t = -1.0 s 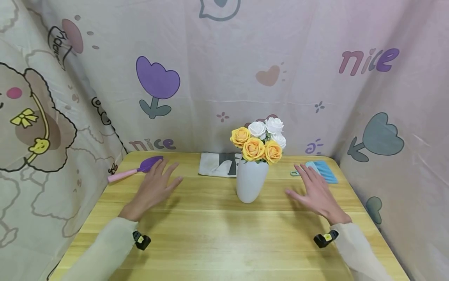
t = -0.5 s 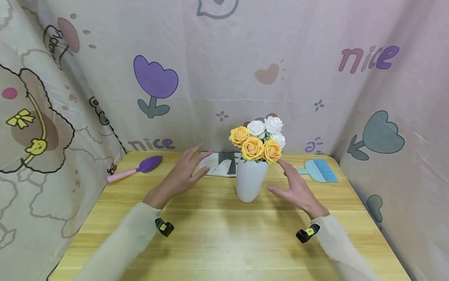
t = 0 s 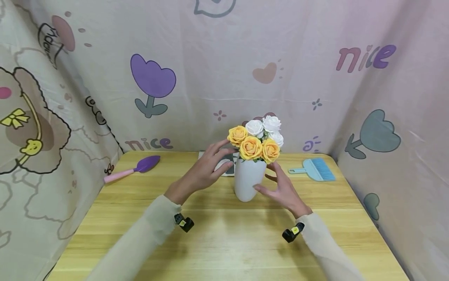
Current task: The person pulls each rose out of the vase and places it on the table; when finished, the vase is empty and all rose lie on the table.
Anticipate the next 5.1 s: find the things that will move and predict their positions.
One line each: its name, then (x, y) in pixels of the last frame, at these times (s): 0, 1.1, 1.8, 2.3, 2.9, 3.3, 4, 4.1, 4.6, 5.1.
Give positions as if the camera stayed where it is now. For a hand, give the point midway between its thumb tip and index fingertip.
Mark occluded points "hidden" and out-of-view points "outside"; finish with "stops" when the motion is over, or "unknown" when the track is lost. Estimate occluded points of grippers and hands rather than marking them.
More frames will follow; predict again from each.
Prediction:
yellow rose: (237, 135) (238, 125) (225, 106) (214, 94) (155, 67) (139, 93) (122, 158) (119, 164) (120, 184) (121, 185)
left hand: (229, 159) (236, 144) (231, 123) (221, 114) (176, 92) (145, 116) (115, 179) (112, 186) (109, 203) (109, 204)

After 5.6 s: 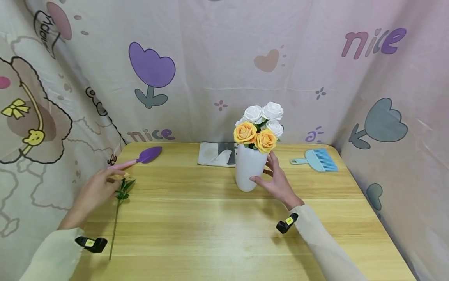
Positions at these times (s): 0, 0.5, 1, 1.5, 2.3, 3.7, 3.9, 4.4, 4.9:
yellow rose: (246, 133) (246, 133) (246, 133) (247, 134) (226, 99) (138, 104) (138, 122) (145, 163) (151, 172)
left hand: (117, 177) (168, 152) (220, 151) (243, 153) (233, 121) (145, 125) (138, 144) (139, 181) (144, 189)

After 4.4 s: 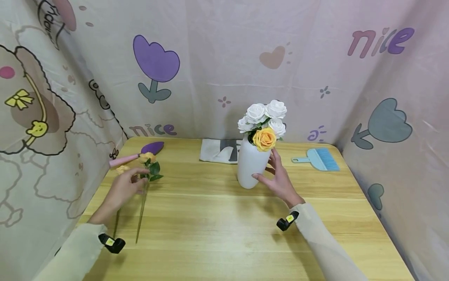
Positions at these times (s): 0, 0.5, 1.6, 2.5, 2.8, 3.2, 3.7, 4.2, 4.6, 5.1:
yellow rose: (147, 158) (154, 167) hidden (154, 165) stops
white rose: (245, 124) (245, 124) (245, 124) (245, 124) (249, 115) (252, 110) (251, 116) (249, 109) (246, 99) (250, 101)
left hand: (142, 176) (146, 184) (182, 149) (247, 135) (245, 129) (246, 124) (243, 129) (240, 116) (240, 111) (248, 115)

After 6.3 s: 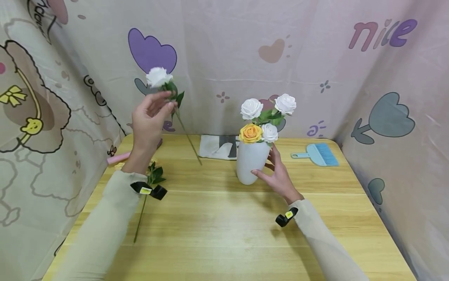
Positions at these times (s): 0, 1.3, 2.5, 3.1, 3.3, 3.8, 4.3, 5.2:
yellow rose: (251, 133) (251, 133) (251, 133) (262, 133) (257, 128) (256, 113) (226, 89) (173, 53)
white rose: (159, 77) (182, 164) stops
left hand: (167, 97) (176, 178) (243, 148) (252, 147) (249, 144) (251, 132) (239, 114) (200, 83)

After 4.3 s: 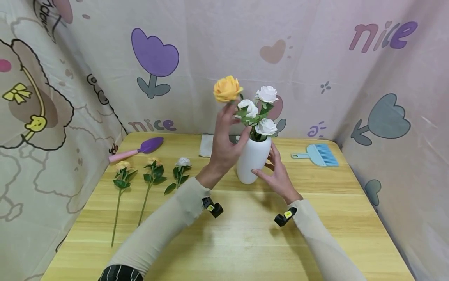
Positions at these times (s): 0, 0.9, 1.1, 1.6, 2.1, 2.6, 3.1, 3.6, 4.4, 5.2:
yellow rose: (227, 89) (175, 53) (163, 52) (193, 120) (205, 162) (206, 164) (216, 167) hidden hidden hidden
white rose: (267, 94) (267, 94) (267, 94) (267, 94) (267, 94) (267, 94) (267, 94) (267, 94) (267, 94) (255, 103)
left hand: (240, 114) (201, 83) (190, 82) (194, 141) (201, 180) (201, 181) (207, 170) (244, 146) stops

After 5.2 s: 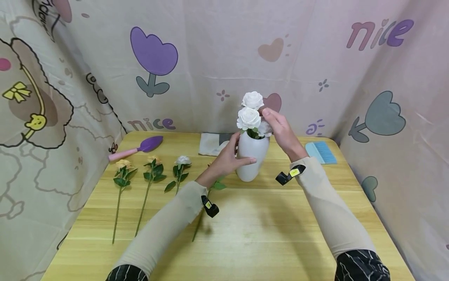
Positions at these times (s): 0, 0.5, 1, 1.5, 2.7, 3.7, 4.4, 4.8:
white rose: (253, 100) (287, 64) (375, 34) (327, 94) (271, 159) stops
white rose: (248, 119) (248, 119) (248, 119) (248, 119) (248, 119) (248, 119) (253, 115) (282, 88)
right hand: (256, 112) (274, 85) (340, 58) (317, 113) (266, 174) (266, 136) (245, 130) (260, 107)

